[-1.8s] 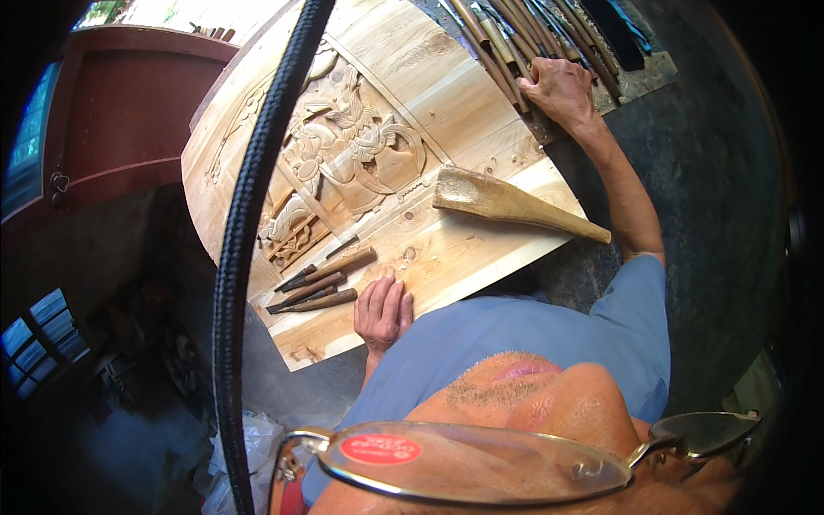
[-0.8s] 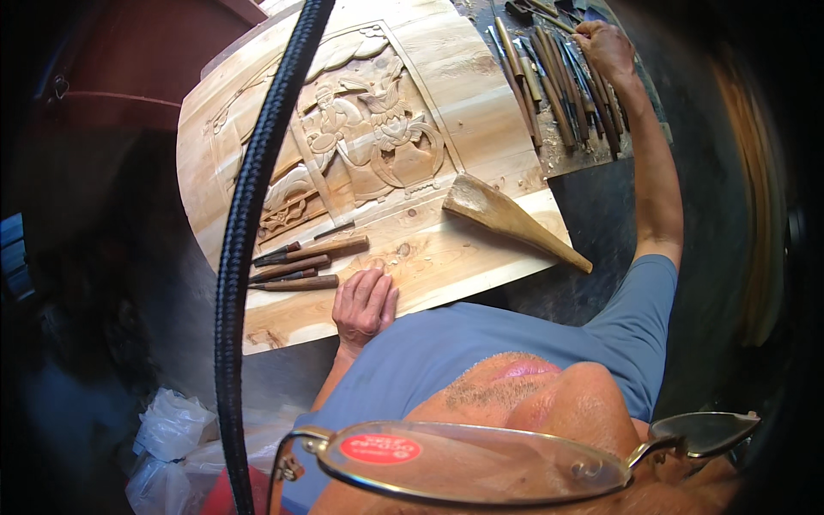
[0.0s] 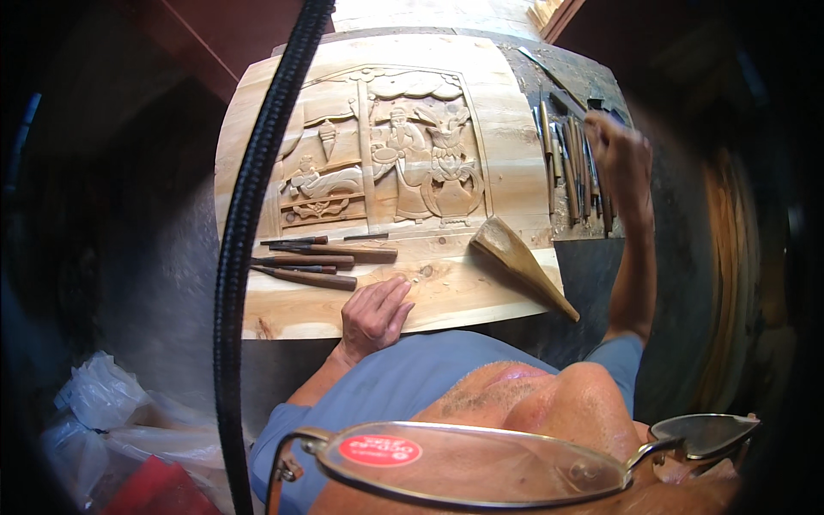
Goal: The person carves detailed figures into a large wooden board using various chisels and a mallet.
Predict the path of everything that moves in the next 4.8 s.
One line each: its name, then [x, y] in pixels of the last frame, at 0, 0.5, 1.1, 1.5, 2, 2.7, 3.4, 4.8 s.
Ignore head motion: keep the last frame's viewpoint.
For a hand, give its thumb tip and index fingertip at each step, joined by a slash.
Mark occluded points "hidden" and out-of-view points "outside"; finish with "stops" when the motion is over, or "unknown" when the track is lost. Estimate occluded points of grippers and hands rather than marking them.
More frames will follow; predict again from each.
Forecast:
wooden mallet: [518, 261] [518, 261] [516, 258] [512, 259] [558, 289] [534, 279] [530, 280] [611, 246]
long wooden-handled chisel: [564, 89] [448, 270] [326, 165] [434, 165] [377, 178] [388, 202] [389, 202] [510, 205]
left hand: [407, 303]/[407, 286] [419, 272]/[433, 252] [378, 192]/[380, 179] [452, 189]/[451, 177] [438, 184]/[428, 171] [445, 204]/[437, 190] [446, 205]/[439, 192] [484, 203]/[491, 197]
right hand: [588, 126]/[589, 121] [480, 297]/[475, 277] [507, 253]/[526, 228] [498, 263]/[516, 222] [589, 271]/[555, 238] [536, 271]/[526, 254] [531, 272]/[520, 262] [574, 236]/[630, 215]

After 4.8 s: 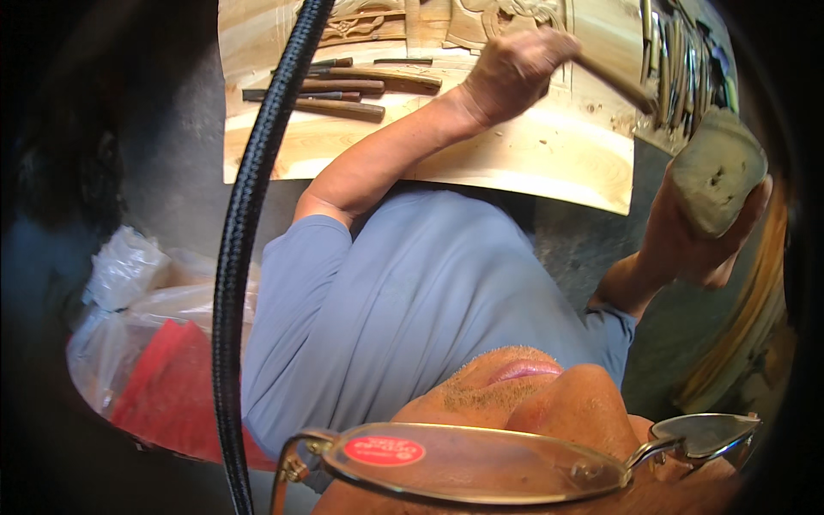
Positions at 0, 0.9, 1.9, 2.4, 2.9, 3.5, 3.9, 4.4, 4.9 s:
wooden mallet: [712, 180] [682, 231] [617, 171] [599, 167] [598, 165] [615, 134] [614, 124] [607, 95] [598, 114]
long wooden-handled chisel: [592, 67] [603, 108] [436, 30] [435, 27] [426, 28] [465, 31] [513, 10] hidden hidden
left hand: [561, 53]/[572, 48] [573, 88]/[579, 80] [511, 39]/[507, 29] [510, 38]/[507, 27] [498, 39]/[502, 28] [522, 44]/[536, 25] [528, 37]/[535, 22] [521, 34]/[535, 29] [531, 51]/[525, 38]
right hand: [674, 141]/[751, 165] [660, 190]/[712, 217] [609, 163]/[616, 150] [591, 159]/[594, 144] [590, 158]/[594, 144] [603, 143]/[637, 116] [677, 128]/[725, 127] [655, 97]/[684, 82] [643, 90]/[673, 104]

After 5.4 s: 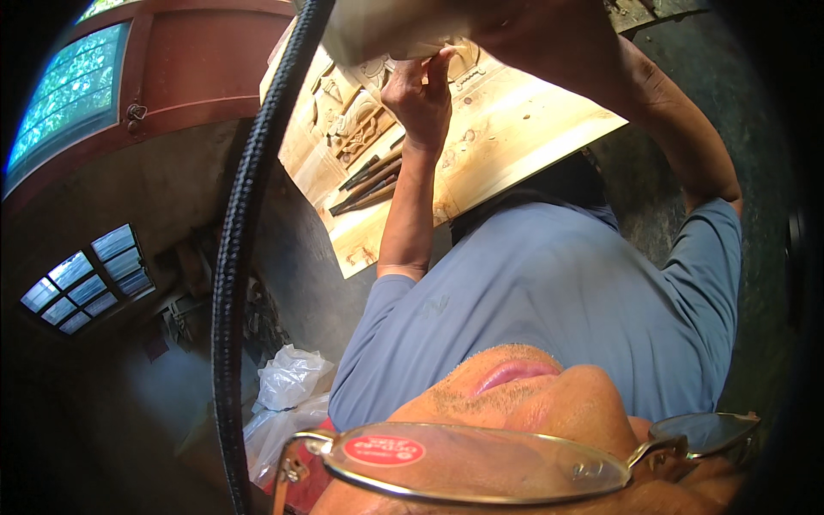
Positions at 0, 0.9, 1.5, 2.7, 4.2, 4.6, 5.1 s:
wooden mallet: [393, 26] outside hidden [374, 48] [383, 38] [421, 35] [407, 44]
long wooden-handled chisel: hidden [419, 57] [412, 43] [414, 71] [436, 53] [450, 70] [436, 67]
left hand: [443, 49]/[434, 43] [436, 53]/[434, 47] [433, 43]/[431, 37] [428, 45]/[421, 43] [454, 55]/[442, 53] [469, 59]/[454, 54] [454, 62]/[451, 59]
right hand: [422, 0]/outside outside outside [398, 1]/outside outside outside outside

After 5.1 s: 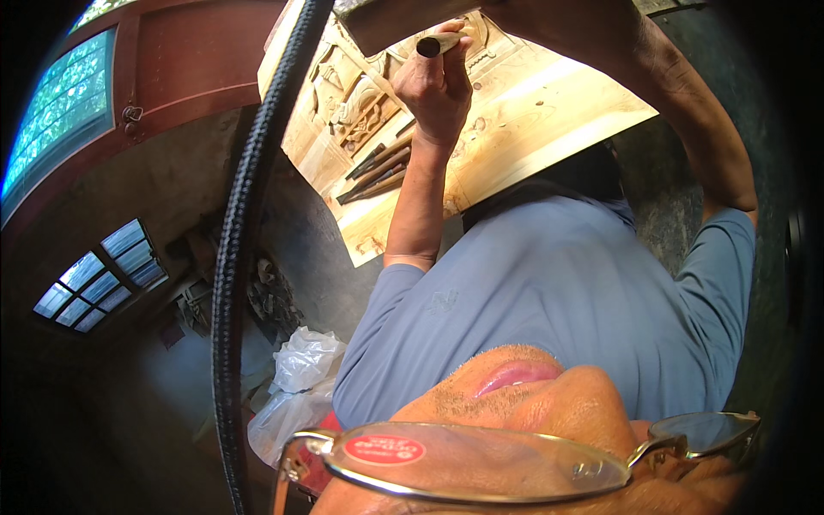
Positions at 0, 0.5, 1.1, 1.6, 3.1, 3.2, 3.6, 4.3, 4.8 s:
wooden mallet: [399, 19] [390, 26] [357, 26] [355, 37] hidden hidden [666, 32] [637, 24] [626, 26]
long wooden-handled chisel: [442, 42] [421, 43] [425, 14] [422, 23] [438, 23] [387, 28] [379, 71] [358, 73] [376, 101]
left hand: [463, 36]/[459, 34] [443, 34]/[441, 31] [439, 25]/[431, 15] [433, 32]/[424, 23] [461, 26]/[441, 24] [429, 22]/[415, 20] [406, 67]/[393, 56] [393, 65]/[370, 57] [408, 73]/[395, 69]

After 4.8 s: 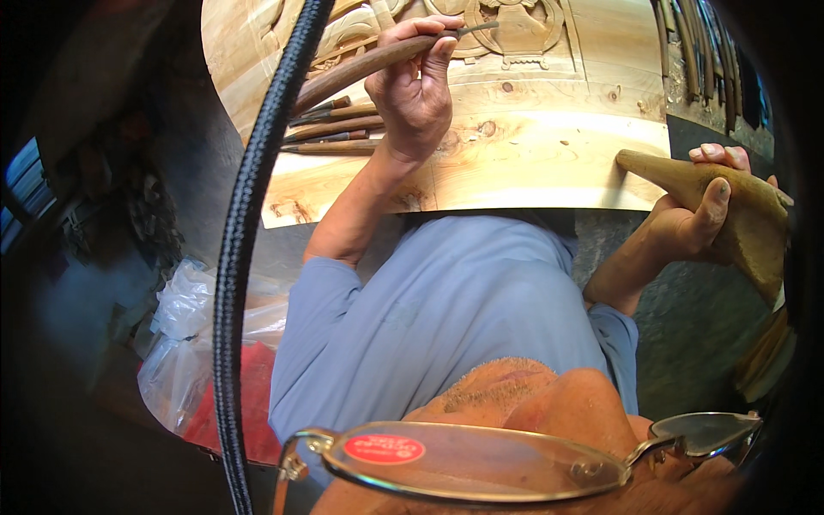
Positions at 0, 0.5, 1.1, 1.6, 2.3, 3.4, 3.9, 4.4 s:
wooden mallet: [715, 200] [712, 194] [708, 187] [705, 187] [702, 186] [693, 145] [711, 118] [727, 89]
left hand: [453, 40]/[440, 28] [465, 48]/[452, 35] [460, 59]/[452, 42] [458, 55]/[454, 42] [447, 48]/[438, 37] [483, 47]/[479, 33] [480, 31]/[471, 13] [517, 33]/outside
right hand: [716, 176]/[764, 175] [711, 166]/[758, 162] [713, 166]/[727, 144] [716, 160]/[719, 139] [716, 168]/[718, 137] [687, 111]/[704, 103] unknown

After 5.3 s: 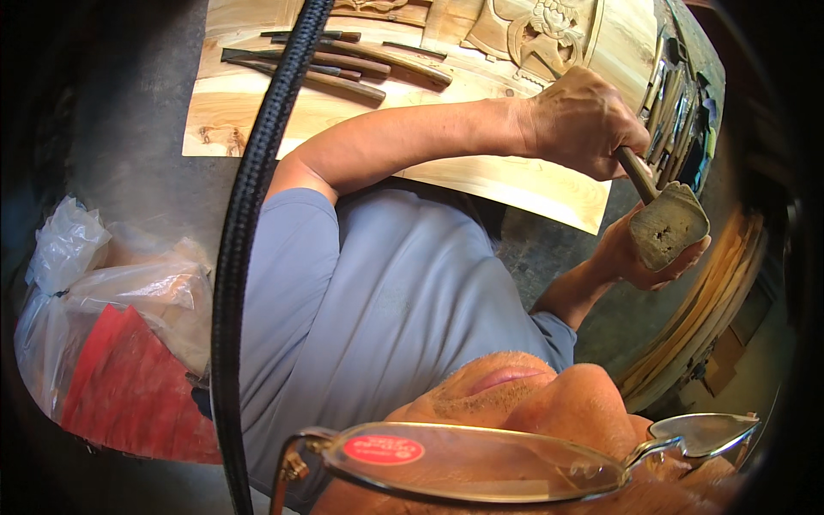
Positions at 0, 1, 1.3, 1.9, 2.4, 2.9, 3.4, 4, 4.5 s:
wooden mallet: [667, 229] [690, 234] [694, 323] [704, 197] [692, 286] [678, 300] [687, 294] [683, 291] [679, 290]
long wooden-handled chisel: [624, 154] [634, 132] [637, 125] [645, 118] [638, 138] [631, 143] [634, 149] [618, 158] [618, 165]
left hand: [646, 178]/[611, 146] [659, 155]/[627, 130] [660, 142]/[637, 124] [660, 139]/[637, 122] [644, 158]/[633, 147] [630, 154]/[623, 150] [634, 162]/[628, 155] [617, 186]/[599, 157] [634, 194]/[601, 159]
right hand: [647, 188]/[701, 237] [670, 196]/[711, 240] [718, 295]/[735, 317] [677, 166]/[733, 207] [713, 244]/[741, 306] [688, 249]/[723, 289] [691, 244]/[718, 294] [664, 206]/[702, 251] [675, 233]/[698, 271]

